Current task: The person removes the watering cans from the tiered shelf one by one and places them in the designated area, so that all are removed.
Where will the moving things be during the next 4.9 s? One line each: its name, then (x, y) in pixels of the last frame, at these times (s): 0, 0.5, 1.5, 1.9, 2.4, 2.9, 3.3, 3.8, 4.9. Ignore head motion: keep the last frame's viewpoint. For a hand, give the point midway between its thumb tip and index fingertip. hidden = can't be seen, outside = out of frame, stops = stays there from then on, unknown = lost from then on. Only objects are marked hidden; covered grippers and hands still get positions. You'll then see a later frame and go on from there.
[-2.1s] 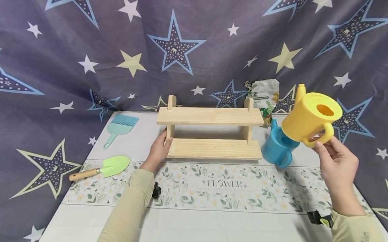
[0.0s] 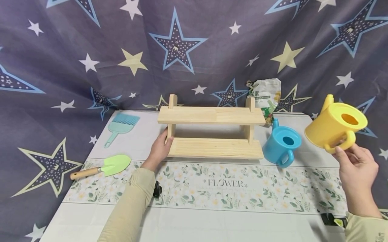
yellow watering can: (335, 126) (333, 129) (327, 135) (322, 138) (318, 141) (313, 144) stops
right hand: (333, 144) (332, 146) (327, 149) (323, 151) (320, 154) (317, 157) (316, 159) (312, 163) (315, 165)

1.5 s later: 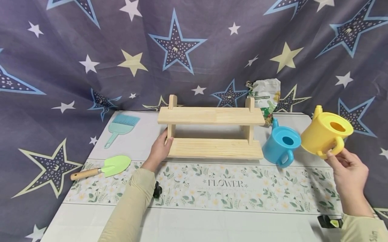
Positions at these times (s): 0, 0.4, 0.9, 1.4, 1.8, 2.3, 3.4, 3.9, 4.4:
yellow watering can: (326, 134) (322, 137) (317, 141) (313, 144) stops
right hand: (326, 149) (322, 151) (319, 154) (317, 157) (315, 158) (311, 163) (314, 165) (330, 164) (308, 152)

